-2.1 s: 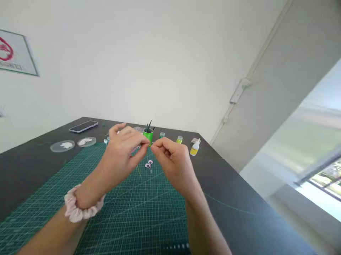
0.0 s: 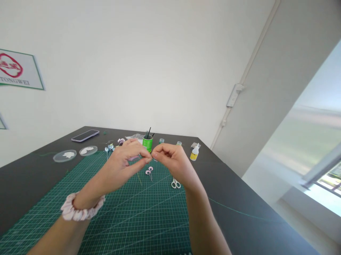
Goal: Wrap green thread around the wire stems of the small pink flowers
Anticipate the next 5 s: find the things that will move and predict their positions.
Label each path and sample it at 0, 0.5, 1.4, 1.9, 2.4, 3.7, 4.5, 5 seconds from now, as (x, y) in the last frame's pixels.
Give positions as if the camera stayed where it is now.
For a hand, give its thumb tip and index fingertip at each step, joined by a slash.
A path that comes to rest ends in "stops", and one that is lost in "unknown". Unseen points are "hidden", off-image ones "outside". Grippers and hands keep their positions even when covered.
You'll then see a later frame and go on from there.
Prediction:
small pink flower on a wire stem: (135, 159) (126, 154) (129, 159) (134, 163) (144, 163) (176, 159) (170, 155) (174, 158)
left hand: (149, 156)/(148, 164) (142, 150)/(142, 157) (144, 153)/(143, 161) (148, 159)/(149, 166) (158, 160)/(158, 169) (184, 154)/(186, 161) (181, 148)/(181, 154) (182, 152)/(183, 158)
right hand: (152, 153)/(153, 161) (145, 161)/(148, 169) (150, 161)/(151, 173) (156, 159)/(154, 168) (165, 156)/(166, 166) (193, 149)/(191, 155) (184, 157)/(186, 165) (188, 154)/(186, 161)

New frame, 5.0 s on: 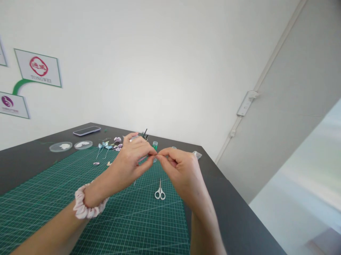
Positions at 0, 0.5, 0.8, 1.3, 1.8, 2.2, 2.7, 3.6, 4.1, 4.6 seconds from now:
small pink flower on a wire stem: (142, 159) (136, 154) (134, 153) (140, 155) (139, 155) (134, 153) (138, 155) (138, 156) (141, 159) (137, 156)
left hand: (153, 153)/(154, 160) (154, 151)/(154, 158) (150, 146)/(149, 153) (154, 152)/(153, 159) (157, 153)/(157, 160) (151, 148)/(149, 155) (153, 152)/(152, 158) (153, 152)/(152, 159) (155, 157)/(154, 164) (155, 156)/(153, 163)
right hand: (160, 156)/(156, 164) (157, 154)/(158, 161) (156, 156)/(155, 165) (163, 151)/(160, 156) (161, 152)/(161, 159) (155, 158)/(153, 167) (157, 158)/(154, 167) (156, 159)/(151, 168) (162, 155)/(160, 163) (157, 155)/(158, 161)

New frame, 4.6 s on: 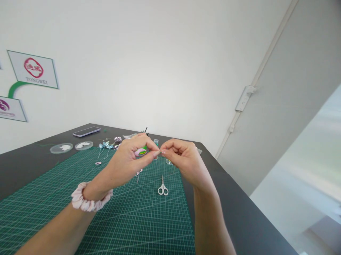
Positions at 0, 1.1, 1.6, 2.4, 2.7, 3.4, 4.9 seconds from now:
small pink flower on a wire stem: (139, 152) (140, 152) (144, 156) (138, 151) (142, 155) (137, 151) (137, 150)
left hand: (157, 151)/(156, 158) (154, 148)/(153, 155) (159, 154)/(160, 161) (152, 146)/(151, 152) (156, 151)/(157, 157) (152, 146)/(152, 152) (153, 147)/(156, 152)
right hand: (159, 150)/(160, 156) (160, 154)/(159, 162) (165, 148)/(166, 156) (159, 155)/(159, 165) (164, 149)/(163, 156) (153, 154)/(158, 161) (159, 148)/(161, 154)

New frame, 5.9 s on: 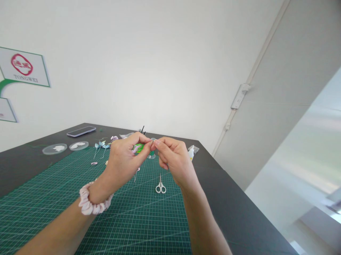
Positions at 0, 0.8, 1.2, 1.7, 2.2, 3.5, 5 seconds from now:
small pink flower on a wire stem: (135, 149) (140, 142) (139, 145) (136, 147) (133, 142) (137, 148) (136, 150)
left hand: (150, 142)/(151, 147) (154, 141)/(155, 147) (155, 140)/(159, 143) (152, 139)/(155, 146) (148, 137)/(149, 143) (157, 149)/(154, 156) (156, 147)/(159, 152)
right hand: (153, 140)/(152, 151) (161, 136)/(159, 148) (158, 138)/(156, 150) (159, 136)/(156, 149) (154, 139)/(158, 145) (161, 142)/(162, 146) (159, 139)/(162, 146)

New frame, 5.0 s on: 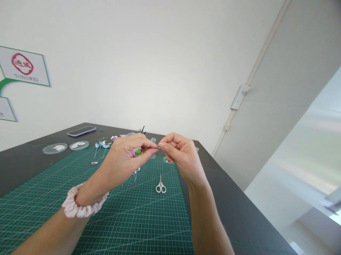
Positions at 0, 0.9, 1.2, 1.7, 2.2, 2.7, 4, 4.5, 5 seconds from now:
small pink flower on a wire stem: (135, 152) (133, 153) (134, 151) (137, 150) (136, 146) (137, 147) (137, 149) (138, 149) (143, 154)
left hand: (155, 148)/(158, 154) (153, 149)/(157, 155) (151, 147)/(153, 153) (152, 146)/(153, 155) (152, 141)/(154, 148) (154, 143)/(155, 151) (155, 146)/(153, 154) (154, 146)/(152, 155) (159, 152)/(154, 165)

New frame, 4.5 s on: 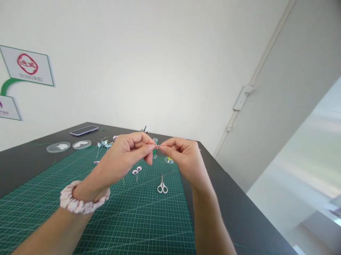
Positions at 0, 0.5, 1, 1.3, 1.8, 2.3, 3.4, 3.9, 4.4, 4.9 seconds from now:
small pink flower on a wire stem: (140, 148) (144, 153) (147, 155) (143, 154) (134, 150) (133, 149) (135, 150) (134, 150) (139, 155) (134, 151)
left hand: (156, 145)/(154, 155) (160, 152)/(155, 165) (159, 154)/(165, 163) (156, 151)/(160, 158) (150, 142)/(152, 147) (148, 141)/(152, 146) (151, 142)/(155, 148) (151, 142)/(153, 148) (156, 150)/(159, 157) (151, 144)/(153, 152)
right hand: (159, 146)/(159, 153) (159, 141)/(160, 146) (160, 142)/(162, 147) (159, 143)/(161, 147) (153, 147)/(154, 153) (159, 152)/(157, 161) (157, 144)/(160, 150) (157, 149)/(158, 158) (163, 144)/(164, 152) (154, 147)/(158, 153)

